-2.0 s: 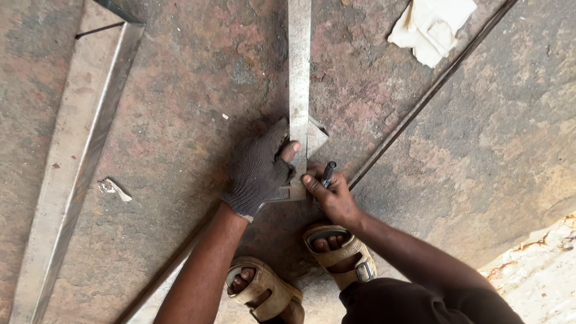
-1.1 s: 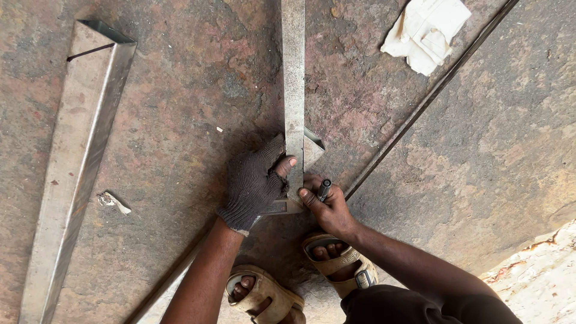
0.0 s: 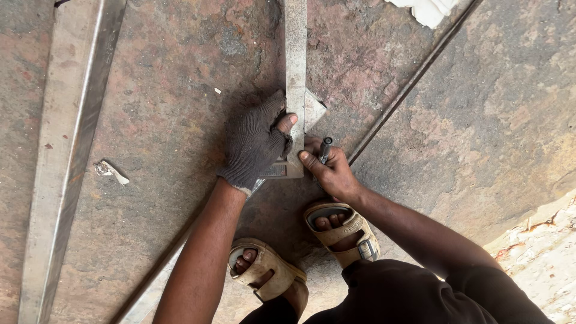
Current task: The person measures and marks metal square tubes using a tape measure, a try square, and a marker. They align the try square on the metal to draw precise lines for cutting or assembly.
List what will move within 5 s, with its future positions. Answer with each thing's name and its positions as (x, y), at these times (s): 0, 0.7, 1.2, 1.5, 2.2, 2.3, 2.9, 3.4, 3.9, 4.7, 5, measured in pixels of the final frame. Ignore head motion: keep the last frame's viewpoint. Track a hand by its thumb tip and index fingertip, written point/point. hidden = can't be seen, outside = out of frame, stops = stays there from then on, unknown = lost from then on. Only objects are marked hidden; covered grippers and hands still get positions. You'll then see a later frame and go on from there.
right hand: (303, 154)/(294, 154) (304, 155)/(296, 152) (305, 153)/(299, 158) (306, 153)/(300, 160) (305, 152)/(302, 161) (305, 153)/(303, 163) (304, 154)/(303, 165) (303, 155)/(300, 163) (304, 155)/(302, 164) (303, 153)/(306, 163) (303, 153)/(307, 164)

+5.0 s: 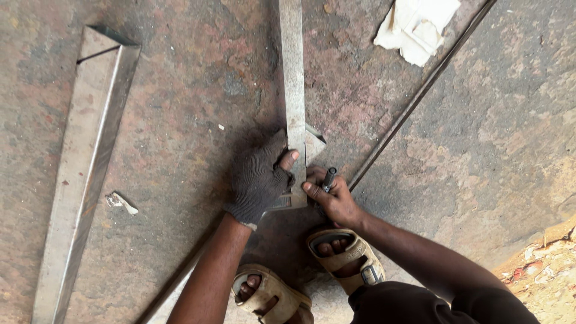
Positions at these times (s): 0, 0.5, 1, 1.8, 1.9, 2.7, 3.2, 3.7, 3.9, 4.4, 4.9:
black marker pen: (328, 181) (329, 182) (329, 182) (382, 153) (364, 149) (349, 151) (361, 141) (351, 154) (351, 180) (354, 153) (345, 158)
right hand: (305, 185)/(309, 195) (307, 186)/(308, 195) (307, 186)/(307, 194) (366, 140)/(353, 135) (351, 146)/(346, 133) (333, 151)/(328, 135) (345, 139)/(343, 128) (334, 150)/(331, 140) (335, 172)/(332, 164) (335, 150)/(334, 139) (335, 157)/(324, 149)

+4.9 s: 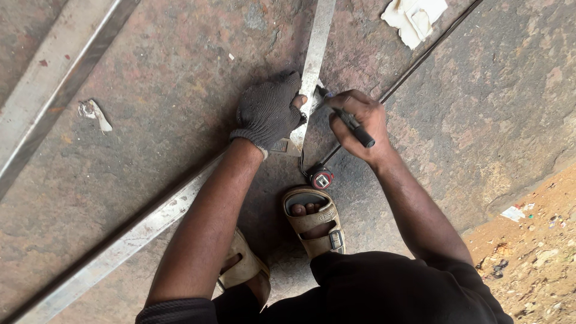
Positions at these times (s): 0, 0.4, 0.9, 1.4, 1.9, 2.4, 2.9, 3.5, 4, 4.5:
black marker pen: (347, 118) (332, 150) (352, 128) (353, 127) (357, 131) (351, 120) (352, 141) (351, 141) (359, 108) (374, 143)
right hand: (338, 116)/(329, 106) (331, 149)/(319, 140) (335, 124)/(334, 116) (332, 126)/(332, 120) (342, 125)/(338, 121) (336, 115)/(340, 108) (336, 133)/(339, 118) (334, 130)/(329, 124) (339, 102)/(338, 92) (354, 131)/(352, 123)

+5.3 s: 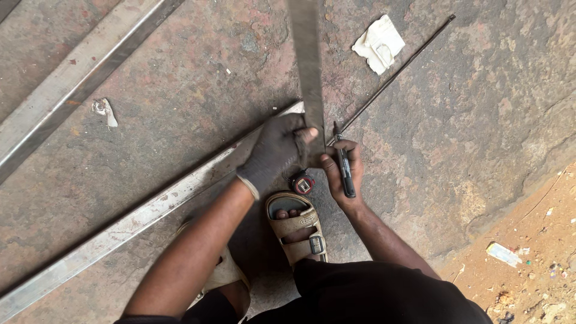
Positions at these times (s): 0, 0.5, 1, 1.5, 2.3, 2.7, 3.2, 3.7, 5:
steel try square: (311, 76) (378, 86) (356, 95) (358, 88) (358, 88) (358, 88) (358, 88) (358, 88) (371, 100)
black marker pen: (344, 162) (402, 145) (383, 147) (346, 133) (337, 134) (338, 131) (336, 132) (337, 132) (391, 153)
square metal tube: (153, 212) (163, 204) (165, 199) (164, 193) (165, 187) (167, 186) (166, 185) (167, 185) (165, 196)
left hand: (315, 133)/(314, 136) (266, 160)/(239, 122) (260, 162)/(236, 127) (262, 160)/(239, 127) (264, 159)/(241, 126) (263, 160)/(241, 126) (263, 160)/(241, 127) (265, 159)/(240, 127) (261, 150)/(233, 116)
right hand: (324, 158)/(333, 148) (391, 134)/(399, 129) (378, 134)/(383, 130) (323, 125)/(321, 119) (313, 128)/(314, 123) (316, 123)/(317, 117) (313, 126)/(315, 118) (313, 125)/(314, 118) (390, 148)/(386, 144)

